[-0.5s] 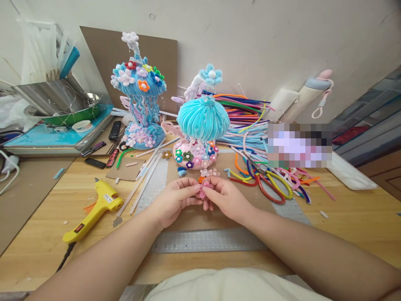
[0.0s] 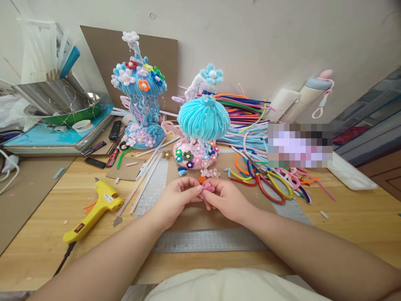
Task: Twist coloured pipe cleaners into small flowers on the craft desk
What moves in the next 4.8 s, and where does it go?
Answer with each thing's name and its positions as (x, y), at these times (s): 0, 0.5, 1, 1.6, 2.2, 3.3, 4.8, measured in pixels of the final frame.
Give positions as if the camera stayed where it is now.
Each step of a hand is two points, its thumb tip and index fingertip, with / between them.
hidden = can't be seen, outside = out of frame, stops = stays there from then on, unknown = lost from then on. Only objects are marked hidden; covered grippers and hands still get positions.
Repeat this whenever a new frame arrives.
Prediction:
right hand: (200, 192)/(206, 198) (201, 194)/(206, 199) (199, 193)/(204, 200) (202, 184)/(204, 192) (203, 189)/(205, 200) stops

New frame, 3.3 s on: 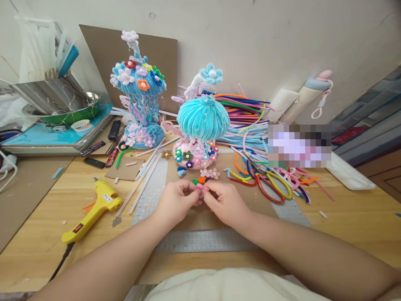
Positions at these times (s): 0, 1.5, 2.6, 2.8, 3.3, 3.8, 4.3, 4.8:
left hand: (205, 191)/(203, 195) (205, 187)/(201, 189) (200, 190)/(197, 196) (203, 187)/(199, 192) (202, 187)/(199, 190) (201, 188)/(200, 192) (200, 186)/(196, 190) (198, 181)/(196, 185)
right hand: (203, 189)/(209, 202) (202, 188)/(204, 198) (202, 191)/(210, 200) (200, 191)/(203, 199) (200, 192)/(201, 199) (198, 196)/(200, 202) (200, 187)/(202, 196) (197, 189)/(198, 196)

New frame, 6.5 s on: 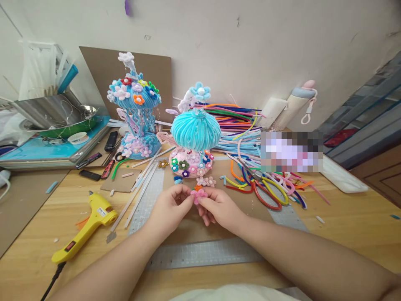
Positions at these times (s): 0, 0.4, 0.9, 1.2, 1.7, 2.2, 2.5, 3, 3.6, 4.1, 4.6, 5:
pink pipe-cleaner flower: (198, 196) (197, 200) (198, 199) (196, 196) (197, 197) (197, 198) (197, 200) (197, 200) (197, 204) (197, 198) (195, 200) (194, 204)
left hand: (196, 196)/(195, 198) (197, 198)/(196, 200) (198, 200)/(196, 201) (196, 195)/(195, 198) (196, 195)/(194, 200) (197, 197)/(195, 199) (198, 200)/(195, 203) (200, 196)/(196, 200) (194, 203)/(198, 207) (197, 195)/(191, 198) (198, 200)/(196, 200) (196, 202)/(196, 206)
right hand: (195, 197)/(198, 205) (196, 197)/(198, 206) (195, 198)/(199, 208) (195, 196)/(199, 204) (195, 199)/(200, 207) (196, 200)/(200, 208) (195, 200)/(202, 211) (204, 187)/(201, 201) (198, 200)/(199, 210) (199, 196)/(199, 205) (197, 198)/(199, 207) (198, 203)/(200, 212)

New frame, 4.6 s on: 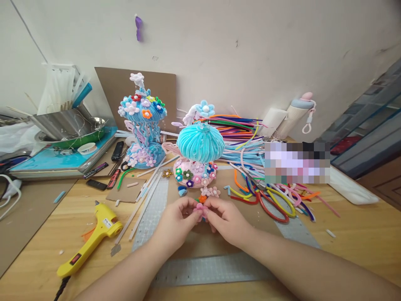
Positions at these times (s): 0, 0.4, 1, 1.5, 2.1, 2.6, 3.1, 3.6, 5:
right hand: (203, 209)/(204, 218) (204, 214)/(206, 224) (203, 208)/(205, 217) (206, 213)/(211, 221) (205, 208)/(204, 206) (202, 210)/(203, 220) (203, 210)/(206, 224) (204, 208)/(204, 215) (203, 210)/(205, 218)

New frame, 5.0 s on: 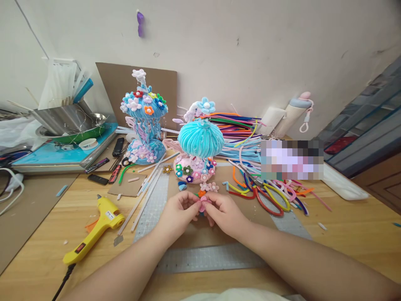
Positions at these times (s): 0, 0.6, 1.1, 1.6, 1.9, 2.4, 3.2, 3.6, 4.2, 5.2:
left hand: (205, 202)/(201, 204) (203, 203)/(201, 205) (202, 206)/(201, 208) (202, 202)/(200, 203) (202, 201)/(200, 204) (200, 198)/(200, 204) (201, 207)/(201, 213) (201, 199)/(198, 204) (202, 202)/(200, 204) (202, 205)/(199, 207)

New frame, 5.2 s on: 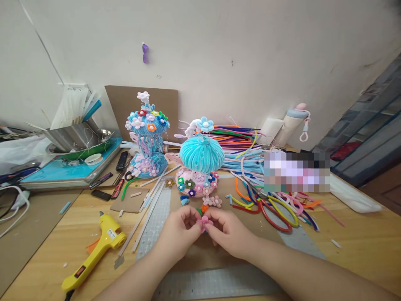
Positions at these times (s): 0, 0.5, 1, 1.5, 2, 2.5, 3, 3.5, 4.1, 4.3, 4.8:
pink pipe-cleaner flower: (205, 223) (207, 220) (207, 223) (203, 201) (198, 207) hidden hidden hidden hidden hidden hidden
light blue pipe-cleaner flower: (185, 201) (185, 201) (185, 201) (185, 202) (193, 211) (204, 223) (204, 218) (207, 220) (208, 220) stops
left hand: (206, 221)/(203, 223) (204, 221)/(203, 225) (205, 224)/(204, 229) (183, 201)/(182, 200) (195, 211)/(192, 209) (209, 228)/(204, 215) (205, 222)/(201, 227) (207, 224)/(200, 226) (206, 223)/(201, 225) (207, 226)/(200, 229) (204, 224)/(199, 227)
right hand: (203, 222)/(206, 230) (205, 220)/(207, 225) (207, 225)/(211, 233) (204, 201)/(205, 203) (202, 208)/(200, 214) (206, 224)/(207, 226) (205, 215)/(207, 221) (210, 217)/(210, 223) (215, 214)/(212, 219) (213, 221)/(212, 222) (208, 219)/(211, 220)

